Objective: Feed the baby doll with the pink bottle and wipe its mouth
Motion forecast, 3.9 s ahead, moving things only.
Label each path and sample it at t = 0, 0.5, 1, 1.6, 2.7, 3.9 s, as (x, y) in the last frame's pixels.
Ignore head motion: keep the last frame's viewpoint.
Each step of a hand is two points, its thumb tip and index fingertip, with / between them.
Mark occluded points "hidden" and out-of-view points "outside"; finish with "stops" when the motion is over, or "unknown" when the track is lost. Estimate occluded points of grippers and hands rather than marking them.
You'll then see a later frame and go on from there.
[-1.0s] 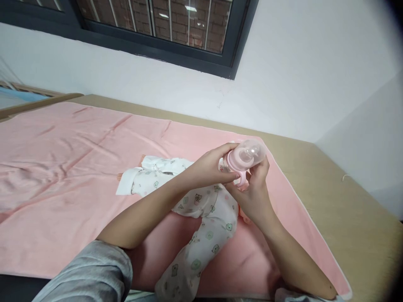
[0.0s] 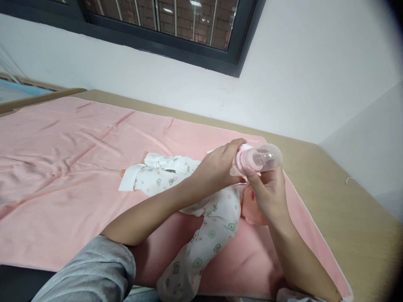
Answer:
pink baby bottle: (243, 161) (243, 161) (234, 155) (200, 130) (183, 142) (184, 140)
clear bottle cap: (268, 157) (270, 157) (287, 149) (282, 160) (274, 171) (271, 170)
left hand: (247, 176)/(248, 144) (243, 180)/(248, 143) (229, 167)/(238, 133) (201, 139)/(199, 116) (183, 147)/(180, 133) unknown
right hand: (247, 167)/(254, 152) (248, 168)/(258, 150) (269, 159)/(276, 146) (271, 161)/(281, 160) (267, 169)/(281, 166) unknown

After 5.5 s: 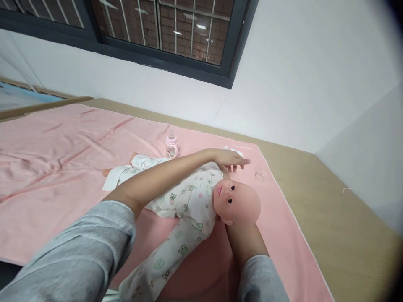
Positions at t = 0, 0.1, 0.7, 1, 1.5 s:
left hand: (250, 164)/(242, 171) (239, 150)/(233, 157) (169, 151)/(167, 134) (174, 151)/(174, 139) (173, 144)/(169, 131)

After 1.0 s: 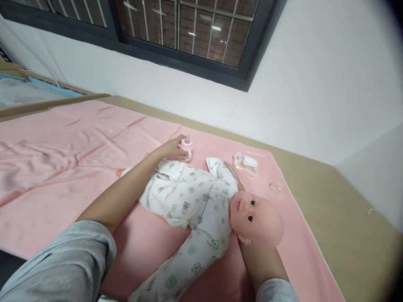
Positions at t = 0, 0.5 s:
left hand: (187, 155)/(188, 141) (187, 148)/(184, 134)

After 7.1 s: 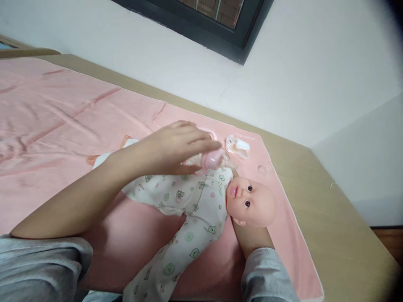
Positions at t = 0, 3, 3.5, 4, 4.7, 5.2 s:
pink baby bottle: (207, 158) (169, 128) stops
baby doll in white pajamas: (191, 191) (200, 196) hidden hidden (209, 204) (209, 204)
white wipe: (242, 145) (242, 145) (242, 145) (242, 145) (242, 145) (265, 167)
left hand: (202, 165)/(218, 149) (263, 184)/(256, 179) unknown
right hand: (220, 204)/(218, 195) (237, 194)/(236, 208) unknown

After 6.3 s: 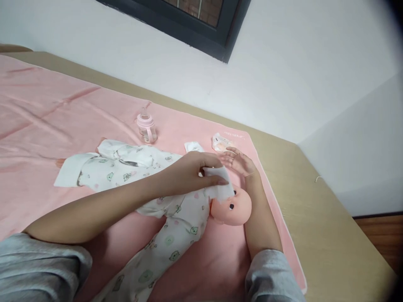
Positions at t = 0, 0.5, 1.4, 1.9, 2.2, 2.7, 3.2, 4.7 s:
white wipe: (219, 182) (217, 196) (218, 199) (218, 199) (218, 198) (217, 193) (219, 191) (219, 191)
left hand: (225, 181)/(216, 182) (215, 193)/(204, 194) (215, 195)/(209, 198) (215, 195)/(215, 201) (214, 194)/(215, 199) (213, 188)/(215, 194) (214, 187)/(216, 192) (211, 183)/(227, 189)
right hand: (239, 152)/(228, 148) (230, 154)/(223, 151) stops

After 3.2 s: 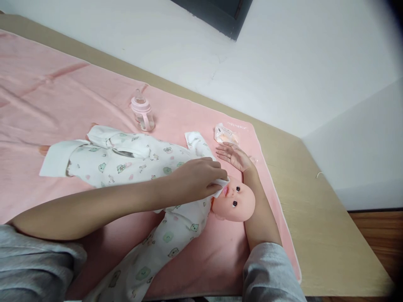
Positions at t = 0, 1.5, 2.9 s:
left hand: (216, 183)/(218, 188) (213, 179)/(230, 186) (215, 184)/(228, 194)

